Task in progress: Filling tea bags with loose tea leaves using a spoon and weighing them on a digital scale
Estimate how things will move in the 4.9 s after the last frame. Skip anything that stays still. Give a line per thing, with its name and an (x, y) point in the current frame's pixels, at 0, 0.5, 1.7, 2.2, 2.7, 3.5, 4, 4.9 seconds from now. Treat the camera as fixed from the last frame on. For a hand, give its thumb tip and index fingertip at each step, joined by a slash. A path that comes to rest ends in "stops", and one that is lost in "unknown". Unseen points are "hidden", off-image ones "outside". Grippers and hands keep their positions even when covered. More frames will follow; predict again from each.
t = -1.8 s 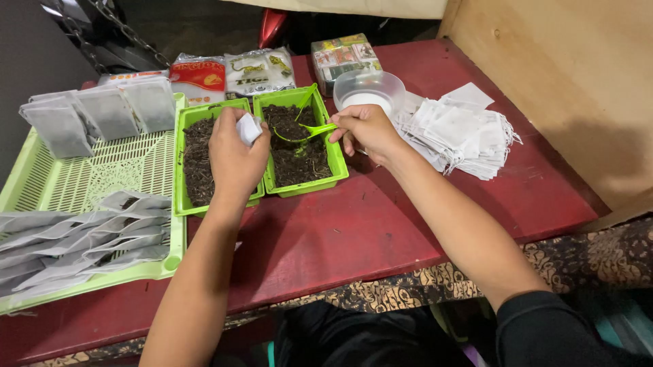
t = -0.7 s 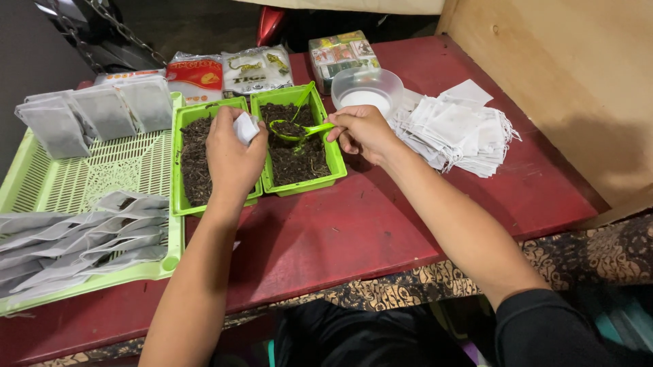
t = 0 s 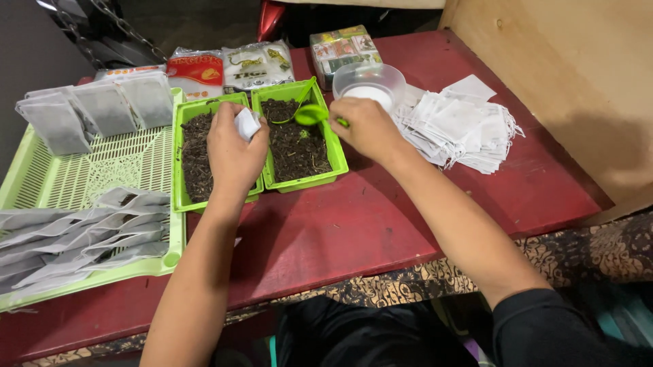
green plastic spoon: (320, 115) (310, 147) (307, 159) (309, 115) (302, 146) (309, 162) (305, 153) (301, 132)
right hand: (331, 122)/(328, 121) (326, 151)/(328, 151) (324, 153)/(328, 151) (324, 119)/(323, 116) (318, 148)/(323, 149) (322, 140)/(320, 149) (329, 125)/(324, 130) (332, 115)/(325, 118)

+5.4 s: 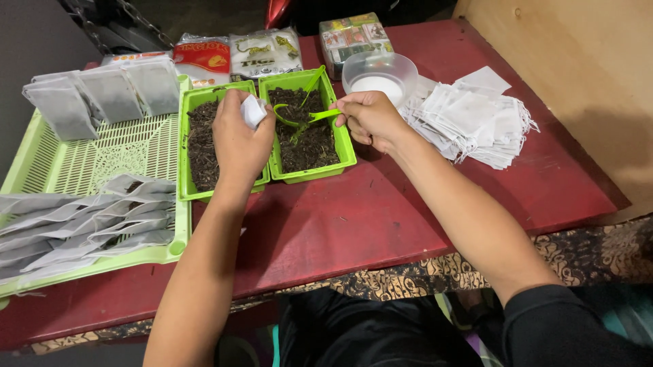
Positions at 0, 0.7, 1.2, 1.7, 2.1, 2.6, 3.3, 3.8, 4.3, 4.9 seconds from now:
green plastic spoon: (307, 119) (307, 117) (316, 117) (318, 125) (320, 127) (330, 106) (309, 119) (292, 120) (296, 110) (300, 87)
white drawstring tea bag: (253, 111) (254, 112) (254, 112) (254, 113) (257, 113) (274, 122) (285, 129) (268, 120) (276, 122) (263, 115)
left hand: (264, 107)/(253, 101) (264, 108)/(254, 102) (264, 108)/(253, 102) (264, 109)/(254, 102) (267, 113)/(256, 103) (295, 134)/(270, 106) (308, 147)/(288, 111) (295, 130)/(271, 102) (305, 135)/(280, 101) (292, 122)/(262, 105)
right hand: (340, 104)/(333, 106) (341, 102)/(333, 104) (345, 100)/(337, 101) (347, 104)/(340, 106) (348, 106)/(342, 108) (363, 81)/(351, 90) (327, 97)/(320, 104) (304, 128)/(309, 125) (313, 111)/(320, 107) (323, 100)/(341, 109)

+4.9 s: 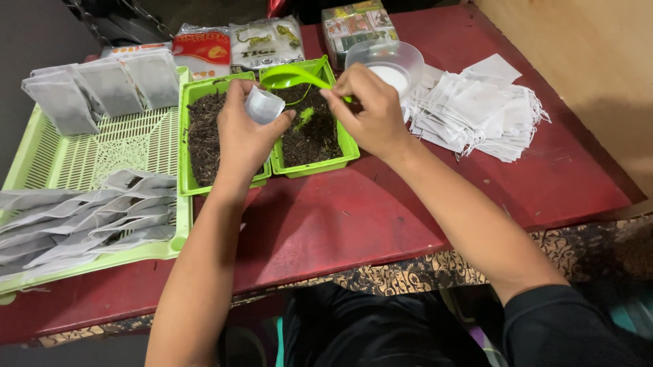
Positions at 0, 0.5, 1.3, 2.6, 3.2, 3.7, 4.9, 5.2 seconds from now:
green plastic spoon: (301, 75) (316, 134) (315, 141) stops
white drawstring tea bag: (263, 106) (263, 104) (284, 112) (315, 111) (318, 107) (317, 104) (312, 108) (318, 109)
left hand: (293, 113)/(262, 95) (292, 114)/(259, 90) (304, 124)/(275, 93) (288, 101)/(284, 103) (301, 117)/(287, 117) (304, 118)/(293, 122) (314, 120)/(305, 107) (297, 105)/(286, 116)
right hand: (324, 90)/(343, 99) (336, 117)/(342, 116) (305, 122)/(305, 117) (329, 84)/(326, 82) (335, 78)/(332, 75) (336, 78)/(339, 80) stops

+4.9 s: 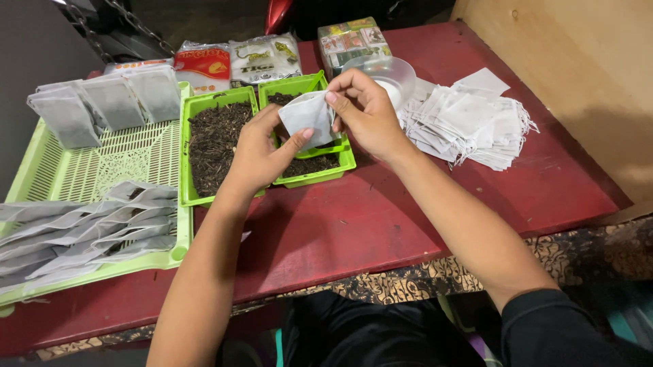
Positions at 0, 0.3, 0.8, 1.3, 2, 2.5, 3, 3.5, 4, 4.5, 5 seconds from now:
white drawstring tea bag: (308, 120) (314, 121) (303, 121) (304, 122) (303, 126) (311, 123) (299, 149) (310, 152) (304, 152) stops
left hand: (310, 131)/(301, 119) (294, 117)/(283, 128) (286, 110)/(281, 116) (286, 109)/(282, 116) (283, 110)/(282, 116) (304, 128)/(291, 117) (317, 153)/(303, 130) (342, 145)/(341, 117) (415, 154)/(426, 137) (443, 199)/(441, 189) (439, 197)/(438, 186)
right hand: (326, 96)/(329, 97) (330, 94)/(333, 95) (336, 95)/(334, 85) (342, 90)/(339, 81) (322, 121)/(321, 112) (331, 104)/(327, 104) (317, 144)/(315, 149) (345, 136)/(341, 135) (405, 150)/(408, 153) (407, 138)/(390, 131) (399, 130)/(394, 140)

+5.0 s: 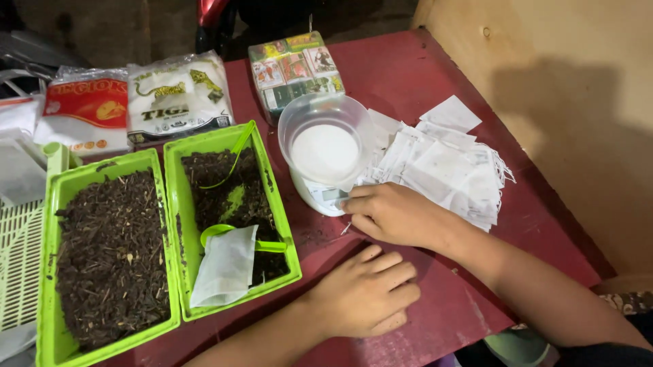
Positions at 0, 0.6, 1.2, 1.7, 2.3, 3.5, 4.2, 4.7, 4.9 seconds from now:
white drawstring tea bag: (225, 266) (225, 266) (225, 266) (225, 266) (225, 266) (225, 266) (225, 266) (210, 273) (207, 262)
left hand: (405, 310)/(402, 296) (407, 312)/(418, 282) (430, 276)/(410, 249) (467, 326)/(453, 284) (399, 317)/(405, 258) (403, 312)/(416, 267) (339, 354)/(339, 320) (172, 285)/(174, 275) (190, 316)/(174, 256)
right hand: (351, 211)/(347, 218) (363, 245)/(334, 240) (330, 318)/(316, 296) (333, 317)/(330, 303) (334, 348)/(344, 328) (335, 338)/(338, 320) (310, 294)/(302, 283) (219, 280)/(232, 284) (215, 269)/(218, 262)

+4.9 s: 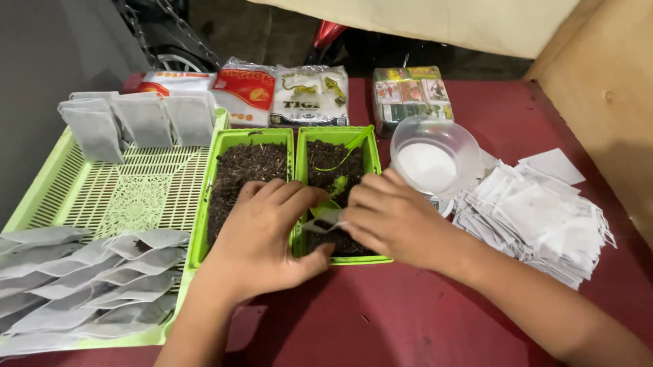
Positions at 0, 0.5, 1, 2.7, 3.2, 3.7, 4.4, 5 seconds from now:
white drawstring tea bag: (324, 224) (397, 194) (435, 144) (431, 169) stops
left hand: (328, 251)/(324, 204) (391, 191)/(382, 189) (425, 142)/(425, 134) unknown
right hand: (342, 227)/(347, 221) (423, 184)/(425, 183) (460, 146)/(460, 141) (445, 298)/(425, 277) (446, 298)/(426, 277) (451, 285)/(441, 271) (444, 190)/(448, 181) (453, 166)/(449, 164)

